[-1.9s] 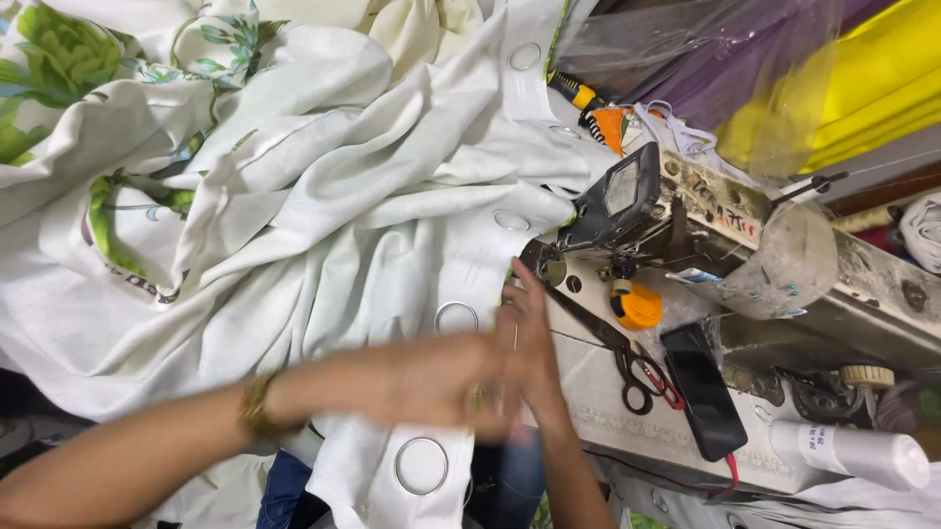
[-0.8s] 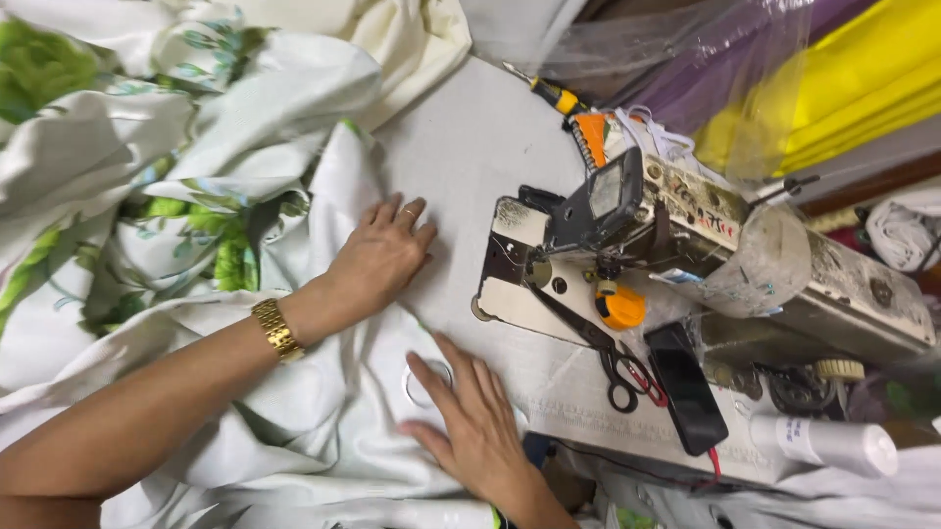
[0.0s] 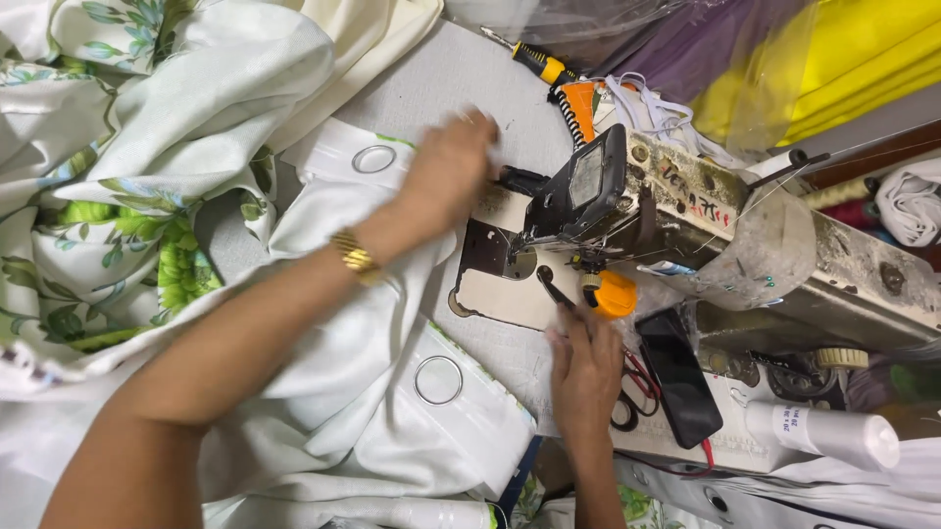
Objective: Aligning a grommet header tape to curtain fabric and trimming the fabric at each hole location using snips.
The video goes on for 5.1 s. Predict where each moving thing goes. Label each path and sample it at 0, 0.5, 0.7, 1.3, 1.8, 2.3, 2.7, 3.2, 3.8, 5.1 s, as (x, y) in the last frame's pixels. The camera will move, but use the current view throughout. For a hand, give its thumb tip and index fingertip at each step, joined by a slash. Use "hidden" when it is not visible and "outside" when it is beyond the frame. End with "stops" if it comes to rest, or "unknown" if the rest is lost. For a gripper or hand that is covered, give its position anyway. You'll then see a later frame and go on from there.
white floral curtain with grommet tape: (294, 338) (283, 351) (280, 425) (320, 438) (325, 409) (334, 436) (341, 423) (340, 411) stops
small black thread snips: hidden hidden hidden hidden hidden hidden (542, 348) (504, 315) (498, 318) (490, 310)
large black-handled scissors: (588, 335) (561, 373) stops
left hand: (479, 166)/(485, 141) (385, 232)/(401, 195) (442, 374)/(474, 349) (446, 348)/(457, 309) (404, 280)/(416, 266) (454, 306)/(462, 290) (459, 295)/(463, 275) (465, 288)/(471, 284) (470, 291)/(474, 290) (474, 291)/(477, 296)
right hand: (557, 334)/(555, 309) (568, 487)/(578, 465) (594, 471)/(610, 449) (563, 338)/(573, 330) (533, 319)/(548, 318) (578, 306)/(587, 294) (537, 352)/(525, 351) (491, 319)/(507, 342) (485, 320)/(501, 344) (485, 313)/(501, 342)

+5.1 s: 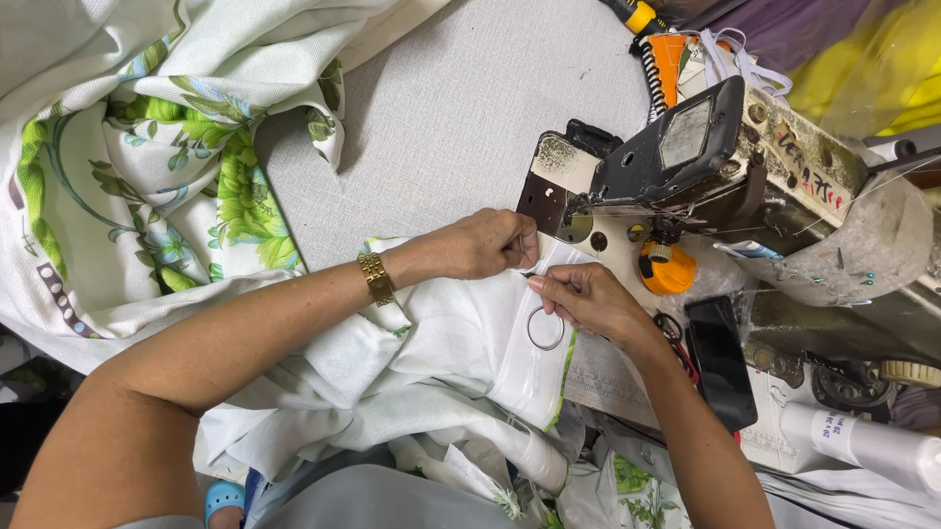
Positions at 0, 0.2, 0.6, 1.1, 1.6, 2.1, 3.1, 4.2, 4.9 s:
small black thread snips: (541, 278) (542, 280) (563, 295) (532, 323) (551, 293) (538, 278) (531, 274) (528, 266) (533, 271)
left hand: (528, 256)/(531, 262) (527, 259)/(532, 262) (522, 254)/(533, 248) (514, 248)/(524, 239) (516, 251)/(517, 249) (504, 275)/(513, 250) (506, 292)/(506, 256) stops
right hand: (536, 281)/(548, 312) (538, 285)/(550, 315) (550, 300)/(557, 308) (518, 328)/(517, 300) (540, 299)/(531, 299) (529, 285)/(538, 310) (529, 285)/(544, 307) (517, 277)/(542, 304) (527, 288)/(544, 309)

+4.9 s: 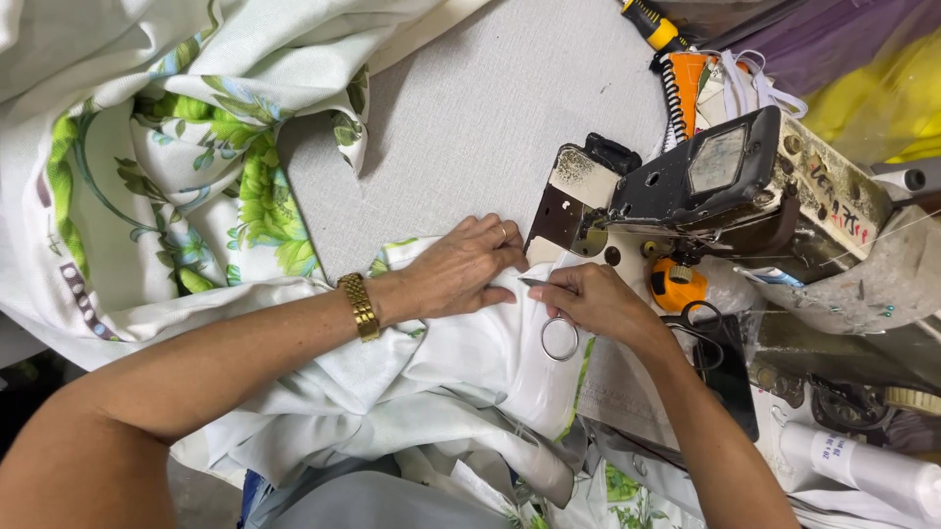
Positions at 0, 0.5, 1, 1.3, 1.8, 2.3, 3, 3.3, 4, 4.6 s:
white floral curtain with grommet tape: (390, 367) (384, 374) (394, 377) (405, 370) (406, 370) (404, 371) (403, 363) (419, 358) (429, 350) (440, 344)
small black thread snips: (543, 284) (609, 325) hidden hidden hidden hidden hidden hidden hidden hidden
left hand: (511, 302)/(516, 265) (510, 283)/(511, 250) (515, 271)/(513, 265) (528, 261)/(544, 241) (543, 262)/(532, 256) (540, 257)/(533, 249) (540, 251)/(530, 254) (558, 257)/(548, 265) (573, 253)/(563, 254) (575, 221)/(583, 219)
right hand: (537, 300)/(552, 322) (609, 333)/(620, 318) (522, 326)/(552, 280) (525, 323)/(558, 275) (525, 322)/(549, 278) (532, 305)/(554, 263) (547, 303)/(560, 263) (571, 310)/(582, 269) (578, 300)/(592, 259) (570, 294)/(590, 257)

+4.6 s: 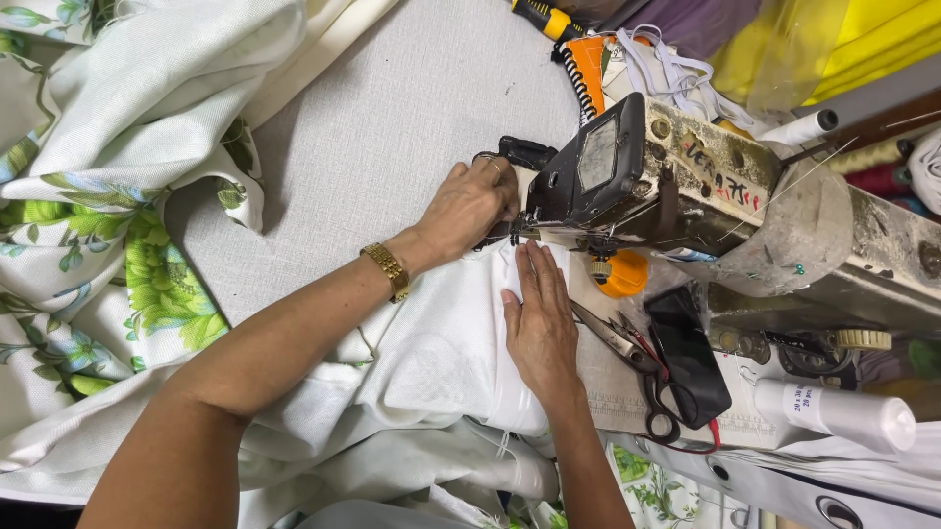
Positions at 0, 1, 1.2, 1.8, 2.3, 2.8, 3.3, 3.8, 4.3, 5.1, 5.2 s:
white floral curtain with grommet tape: (382, 367) (378, 369) (378, 372) (380, 374) (378, 377) (382, 366) (376, 360) (361, 365) (351, 393) stops
left hand: (503, 215)/(510, 211) (508, 217)/(515, 200) (512, 209)/(517, 197) (506, 194)/(517, 181) (482, 304)/(490, 282) (480, 279)/(508, 269) (481, 261)/(509, 251) (482, 256)/(504, 259) (484, 303)/(502, 280) (479, 305)/(495, 294) (475, 305)/(480, 308)
right hand: (506, 291)/(519, 249) (504, 289)/(518, 245) (505, 288)/(518, 246) (504, 284)/(519, 240) (509, 281)/(521, 236) (487, 373)/(500, 332) (490, 353)/(502, 310) (493, 332)/(503, 292) (557, 356)/(536, 337) (527, 447)/(555, 405) (522, 447)/(541, 410)

